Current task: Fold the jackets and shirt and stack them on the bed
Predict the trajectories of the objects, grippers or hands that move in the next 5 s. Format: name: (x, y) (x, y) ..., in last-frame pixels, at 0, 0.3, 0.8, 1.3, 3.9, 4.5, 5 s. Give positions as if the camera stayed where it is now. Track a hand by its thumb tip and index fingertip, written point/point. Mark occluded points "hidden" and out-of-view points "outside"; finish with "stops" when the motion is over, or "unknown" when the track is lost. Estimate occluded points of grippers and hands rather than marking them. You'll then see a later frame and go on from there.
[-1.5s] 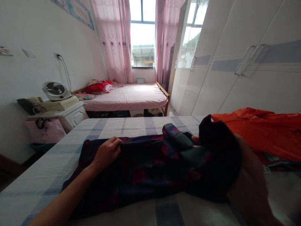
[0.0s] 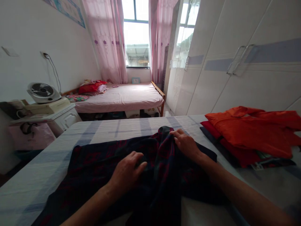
dark navy and red patterned shirt: (143, 176) (140, 174) (146, 175) (139, 172) (137, 172) (142, 172) (132, 172)
left hand: (143, 163)/(143, 158) (151, 175)/(152, 174) (140, 173)/(144, 171) (126, 152)/(126, 145) unknown
right hand: (175, 138)/(170, 134) (174, 132)/(171, 131) (187, 146)/(182, 144) (183, 130)/(181, 133) (168, 130)/(168, 132) (160, 154)/(159, 145) (173, 141)/(171, 135)

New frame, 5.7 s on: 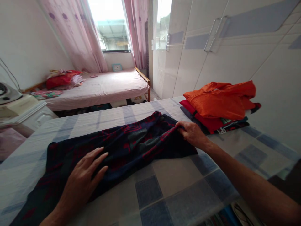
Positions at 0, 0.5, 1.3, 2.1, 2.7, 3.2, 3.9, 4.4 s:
dark navy and red patterned shirt: (115, 156) (109, 155) (126, 153) (64, 178) (80, 169) (121, 153) (131, 159) (129, 157)
left hand: (106, 168)/(108, 154) (139, 157)/(142, 151) (135, 151)/(131, 141) (63, 208)/(74, 200) (51, 187)/(57, 182) (86, 142)/(87, 139) (94, 149)/(100, 152) (89, 177)/(95, 179)
right hand: (178, 131)/(174, 131) (179, 140)/(175, 139) (178, 131)/(181, 128) (26, 138)/(38, 135) (92, 137)/(99, 138) (139, 141)/(137, 136) (150, 130)/(150, 131) (148, 123)/(149, 122)

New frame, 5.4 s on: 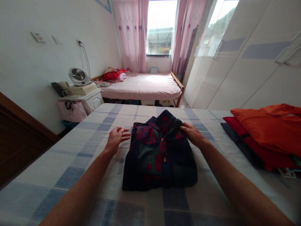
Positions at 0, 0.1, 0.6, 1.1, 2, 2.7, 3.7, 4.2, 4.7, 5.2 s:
left hand: (129, 128)/(129, 132) (131, 129)/(131, 135) (130, 126)/(128, 126) (141, 155)/(142, 145) (130, 148)/(128, 151) (150, 123)/(154, 120) (169, 118)/(170, 114) (160, 141)/(163, 134) (155, 134)/(157, 129) (149, 119)/(150, 116)
right hand: (179, 127)/(177, 126) (180, 128)/(178, 127) (180, 127)/(178, 127) (173, 152)/(170, 142) (186, 142)/(181, 137) (187, 141)/(187, 136) (186, 144)/(182, 142) (173, 130)/(172, 132) (179, 127)/(177, 120) (163, 121)/(162, 118)

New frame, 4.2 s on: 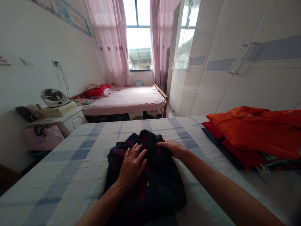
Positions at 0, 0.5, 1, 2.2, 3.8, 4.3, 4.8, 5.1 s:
dark navy and red patterned shirt: (145, 179) (147, 180) (149, 179) (147, 177) (145, 181) (162, 168) (188, 150) (213, 132)
left hand: (144, 160)/(147, 151) (138, 154)/(140, 146) (131, 136)/(133, 133) (127, 134)/(128, 138) (106, 183)/(110, 177) unknown
right hand: (157, 144)/(157, 146) (164, 139)/(161, 132) (147, 136)/(146, 132) (154, 129)/(155, 130) (164, 149)/(163, 151) unknown

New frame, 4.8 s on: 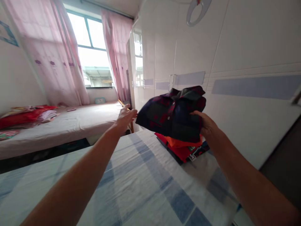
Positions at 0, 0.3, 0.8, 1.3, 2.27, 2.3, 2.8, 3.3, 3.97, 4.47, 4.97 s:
dark navy and red patterned shirt: (128, 167) (140, 146) (140, 146) (140, 146) (140, 146) (140, 146) (140, 146) (140, 146) (140, 146) (177, 130) (159, 143)
left hand: (140, 113)/(135, 106) (141, 158)/(141, 153) (115, 192)/(120, 184) (115, 192)/(120, 182) (117, 191)/(121, 185) (117, 191)/(121, 185) (116, 193)/(119, 185) (116, 193)/(118, 186) (114, 192)/(121, 182) (114, 191)/(120, 181) (116, 189)/(119, 174)

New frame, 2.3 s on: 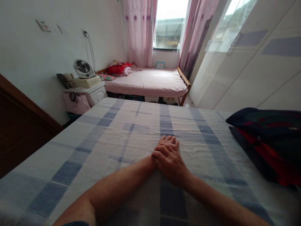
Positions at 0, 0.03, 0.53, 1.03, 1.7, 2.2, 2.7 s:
dark navy and red patterned shirt: (270, 129) (270, 129) (270, 129) (270, 129) (270, 129) outside outside
left hand: (177, 150)/(179, 147) (177, 149)/(179, 147) (175, 150)/(178, 146) (175, 150)/(177, 146) (174, 148)/(180, 145) (173, 148)/(179, 144) (178, 148)/(183, 139)
right hand: (157, 160)/(153, 157) (150, 162)/(148, 160) (115, 181)/(118, 178) (106, 182)/(109, 182) unknown

